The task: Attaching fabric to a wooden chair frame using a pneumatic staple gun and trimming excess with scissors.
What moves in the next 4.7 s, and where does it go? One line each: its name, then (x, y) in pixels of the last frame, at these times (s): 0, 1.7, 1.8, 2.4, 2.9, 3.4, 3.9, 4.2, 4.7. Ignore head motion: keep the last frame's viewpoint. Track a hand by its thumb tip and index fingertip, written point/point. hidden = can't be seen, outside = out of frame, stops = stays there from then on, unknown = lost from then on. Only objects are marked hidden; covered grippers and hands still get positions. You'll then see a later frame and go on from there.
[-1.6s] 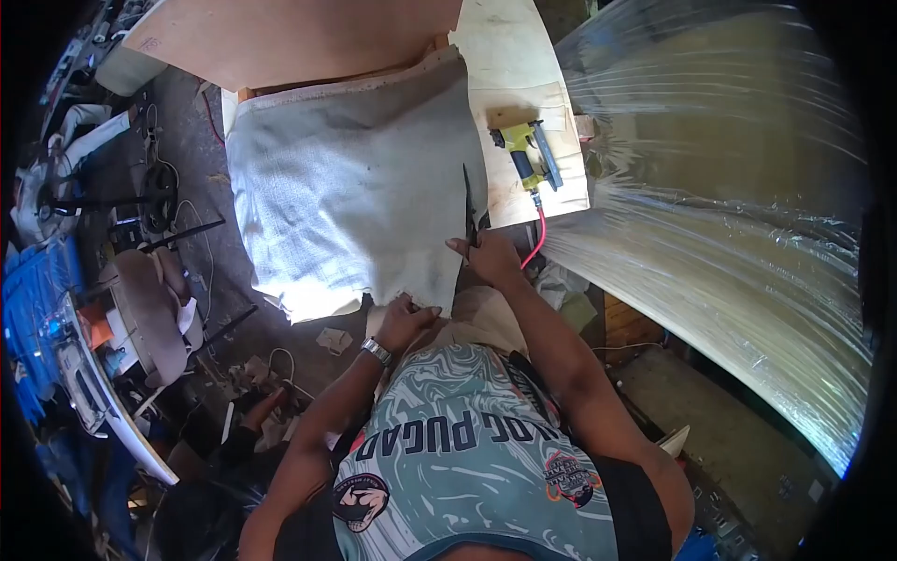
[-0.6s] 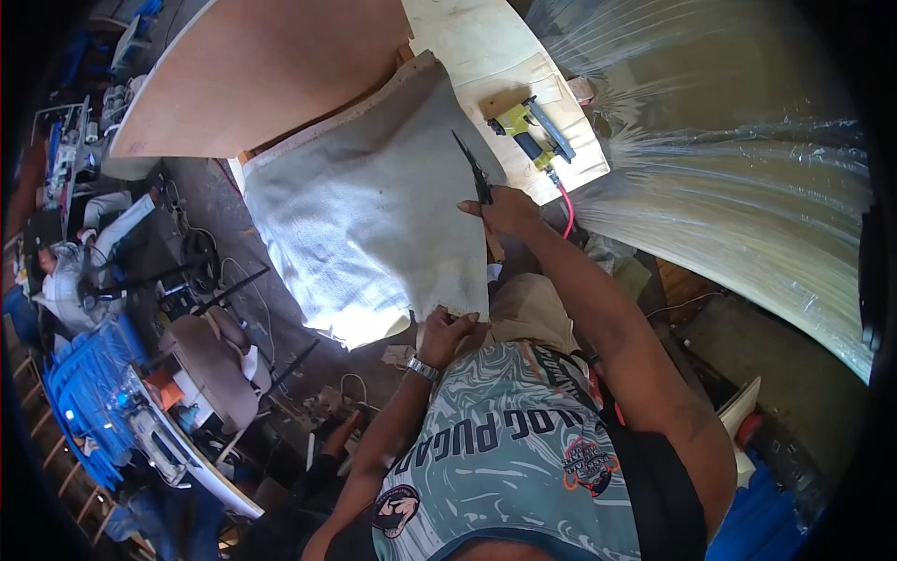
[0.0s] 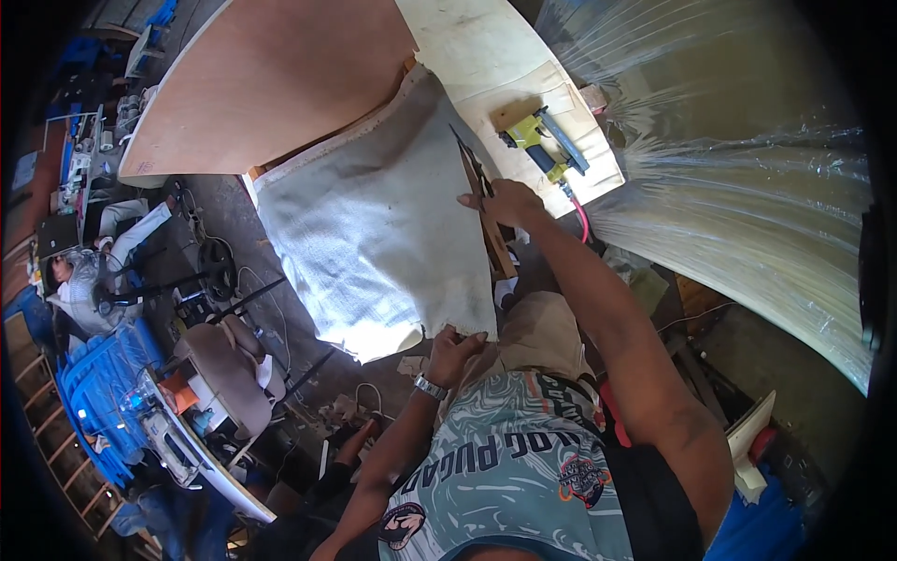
black scissors: (478, 170) (470, 143) (468, 142) (469, 136) (465, 129) (492, 116) (507, 82) (499, 93) (490, 96)
narrow gray fabric strip: hidden hidden hidden hidden hidden (508, 175) (500, 149) (500, 156) (442, 117)
left hand: (482, 337)/(477, 329) (470, 351)/(471, 345) (469, 352)/(467, 346) (462, 359)/(463, 350) (458, 357)/(460, 348) (465, 346)/(464, 341) (467, 359)/(471, 365) (449, 396)/(452, 401) (323, 375)/(322, 375)
right hand: (459, 202)/(496, 203) (454, 175)/(490, 181) (453, 173)/(491, 181) (456, 162)/(494, 167) (452, 157)/(487, 162) (473, 141)/(499, 156) (493, 106)/(517, 103) (498, 119)/(505, 114) (522, 203)/(524, 203)

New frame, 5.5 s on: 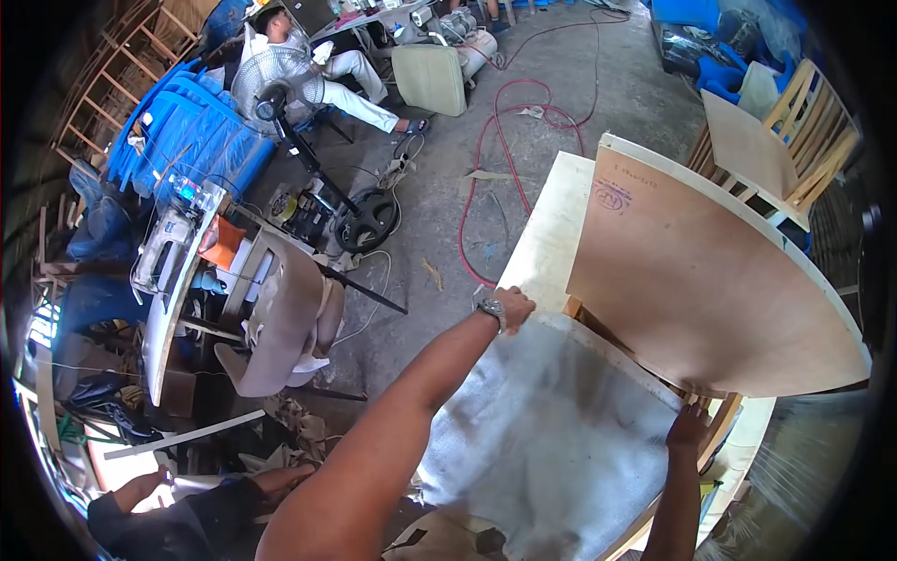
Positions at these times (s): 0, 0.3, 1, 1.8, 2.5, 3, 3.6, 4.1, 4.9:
large light gray fabric sheet: (547, 428) (535, 421) (525, 458) outside (572, 448) (564, 448) (576, 454) (590, 450) (594, 444)
left hand: (512, 324)/(522, 312) (474, 314)/(480, 306) (389, 372)/(385, 370) (288, 391)/(279, 369) (455, 298)/(444, 287) (463, 249)/(458, 231) (602, 371)/(613, 356) (619, 362)/(629, 351) (635, 368)/(634, 357)
right hand: (682, 420)/(690, 405) (687, 413)/(695, 396) (668, 526)/(668, 521) outside (667, 502)/(686, 499) (676, 487)/(678, 492) (701, 449)/(715, 441) (718, 454)/(721, 453) (728, 437)/(731, 439)

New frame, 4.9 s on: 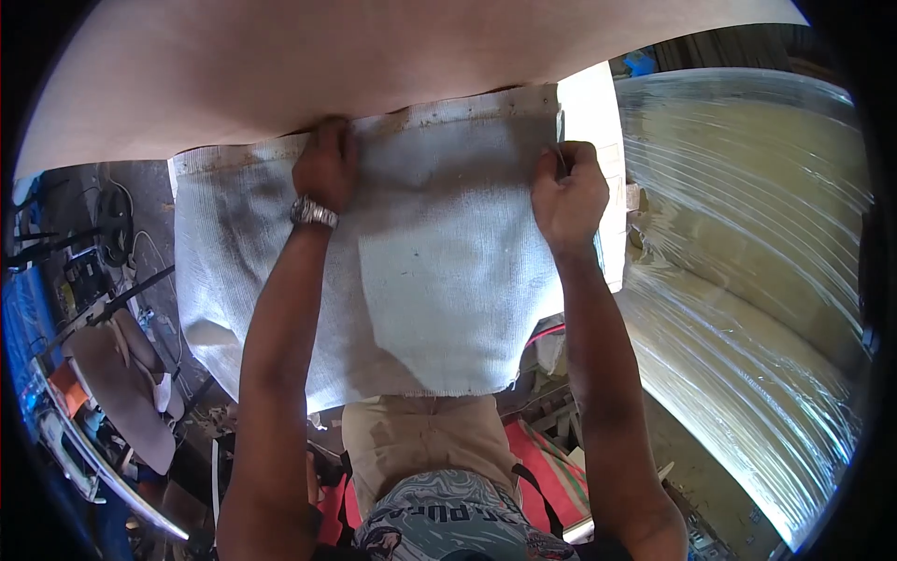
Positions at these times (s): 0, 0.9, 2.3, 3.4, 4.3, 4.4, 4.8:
left hand: (354, 141)/(347, 130) (443, 149)/(430, 109) (397, 171)/(369, 128) (498, 144)/(479, 106) (523, 111)/(497, 91) (527, 112)/(498, 89) (528, 122)/(487, 90)
right hand: (550, 153)/(559, 153) (524, 160)/(530, 158) (553, 152)/(558, 150) (528, 111)/(533, 113) (558, 269)/(579, 252) (550, 269)/(572, 253) (571, 255)/(582, 249)

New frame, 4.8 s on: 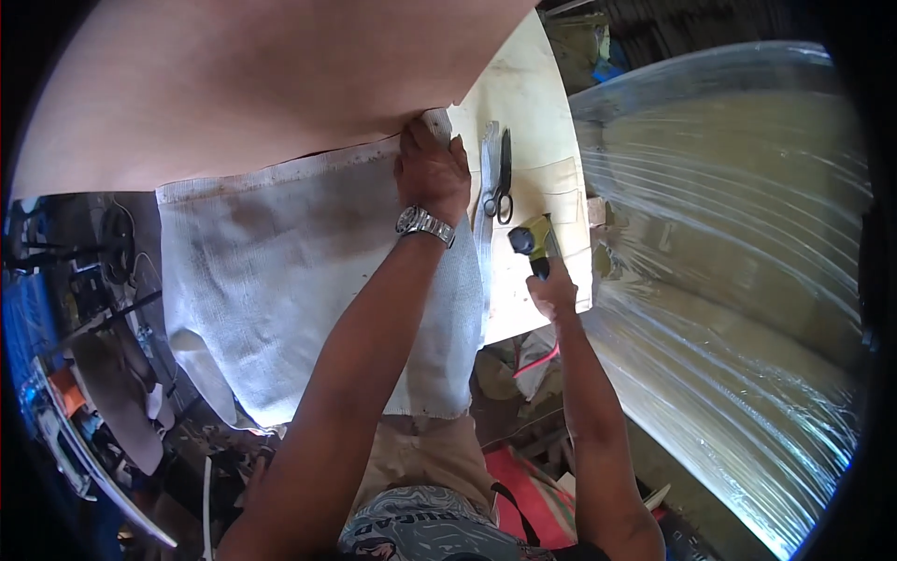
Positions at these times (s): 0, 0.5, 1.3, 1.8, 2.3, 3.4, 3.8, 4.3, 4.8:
yellow-green pneumatic staple gun with red hose: (537, 248) (521, 148) (539, 176) (537, 245) (524, 261) (549, 255) (553, 258) (378, 236) (407, 174)
left hand: (458, 143)/(417, 117) (455, 148)/(422, 117) (454, 151)/(423, 118) (412, 161)/(385, 134) (375, 231)/(362, 183) (412, 183)/(398, 143) (408, 184)/(400, 146) (405, 188)/(403, 149) (390, 178)/(390, 156)
right hand: (529, 274)/(543, 268) (523, 186)/(537, 183) (526, 201)/(544, 187) (524, 271)/(549, 246) unknown

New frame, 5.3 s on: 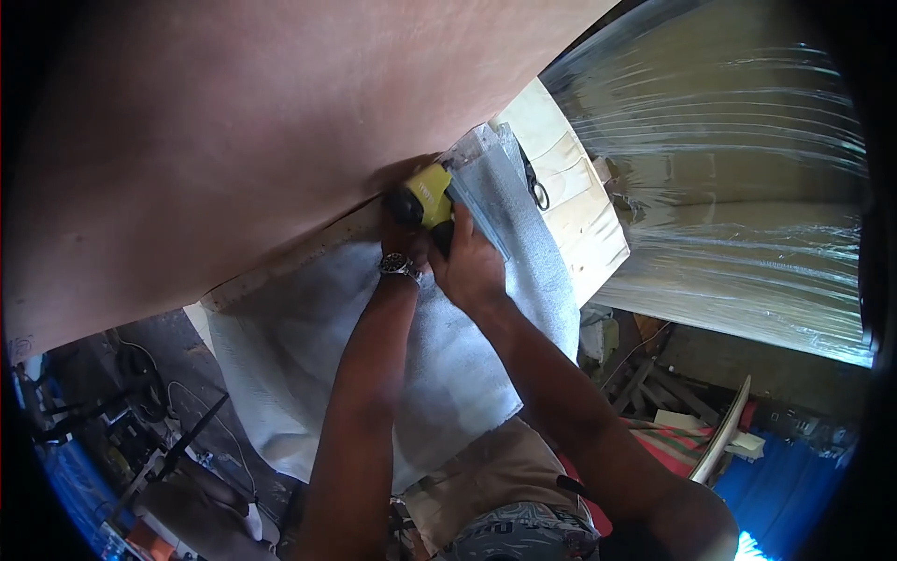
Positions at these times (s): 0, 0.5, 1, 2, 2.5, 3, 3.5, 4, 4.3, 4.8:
yellow-green pneumatic staple gun with red hose: (437, 203) (432, 204) (431, 315) (467, 233) (488, 206) (475, 212) (485, 210) (461, 192) stops
left hand: (428, 212)/(413, 193) (424, 225)/(419, 207) (402, 248)/(390, 206) (267, 302)/(257, 277) (390, 255)/(376, 215) (329, 250)/(317, 235) (397, 285)/(383, 274) (340, 231)/(326, 241) (339, 235)/(326, 241) (332, 236)/(321, 239)
right hand: (432, 247)/(463, 202) (429, 240)/(452, 202) (441, 358)/(455, 313) (465, 246)/(462, 260) (480, 228)/(478, 240) (469, 229)/(465, 241) (481, 230)/(477, 243) (450, 208)/(456, 225) (442, 203)/(450, 220) (444, 205)/(449, 226)

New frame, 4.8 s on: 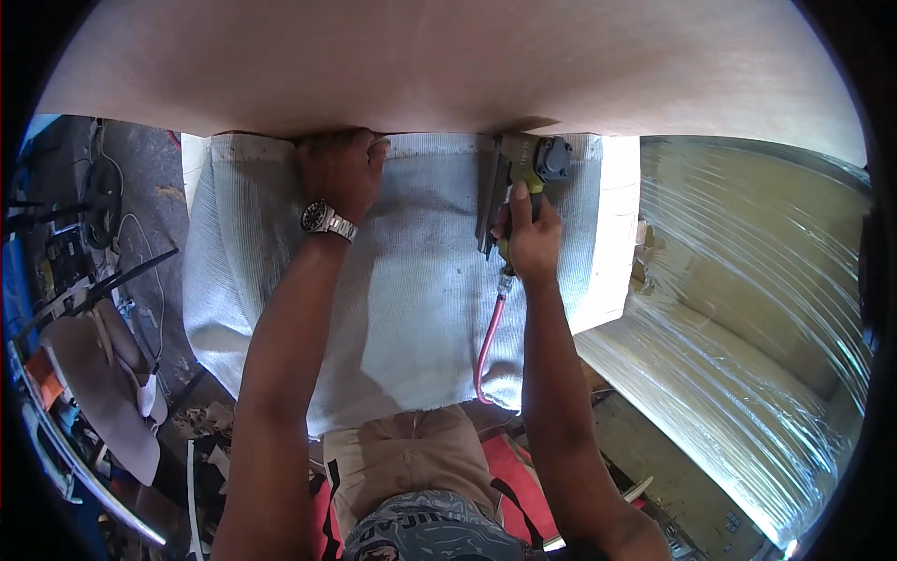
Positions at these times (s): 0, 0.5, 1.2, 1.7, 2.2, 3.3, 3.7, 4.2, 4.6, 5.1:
large light gray fabric sheet: (395, 278) (395, 280) (396, 282) (384, 282) (379, 285) (386, 284) (383, 282) stops
yellow-green pneumatic staple gun with red hose: (523, 177) (514, 170) (462, 166) (443, 165) (432, 174) (385, 160) (383, 158) (359, 170) (351, 161) (343, 176)
left hand: (384, 146)/(370, 142) (377, 143)/(363, 143) (376, 140)/(359, 143) (335, 179)/(324, 173) (314, 165)/(310, 167) (278, 186)/(277, 173) (319, 241)/(321, 192) (291, 227)/(278, 158) (251, 187)/(227, 147) (234, 136)/(229, 125)
right hand: (517, 182)/(505, 203) (505, 176)/(498, 200) (443, 182)/(446, 196) (427, 181)/(427, 191) (422, 179)/(416, 203) (369, 177)/(382, 189) (366, 179)/(380, 188) (346, 182)/(349, 204) (331, 181)/(350, 196) (350, 175)/(337, 208)

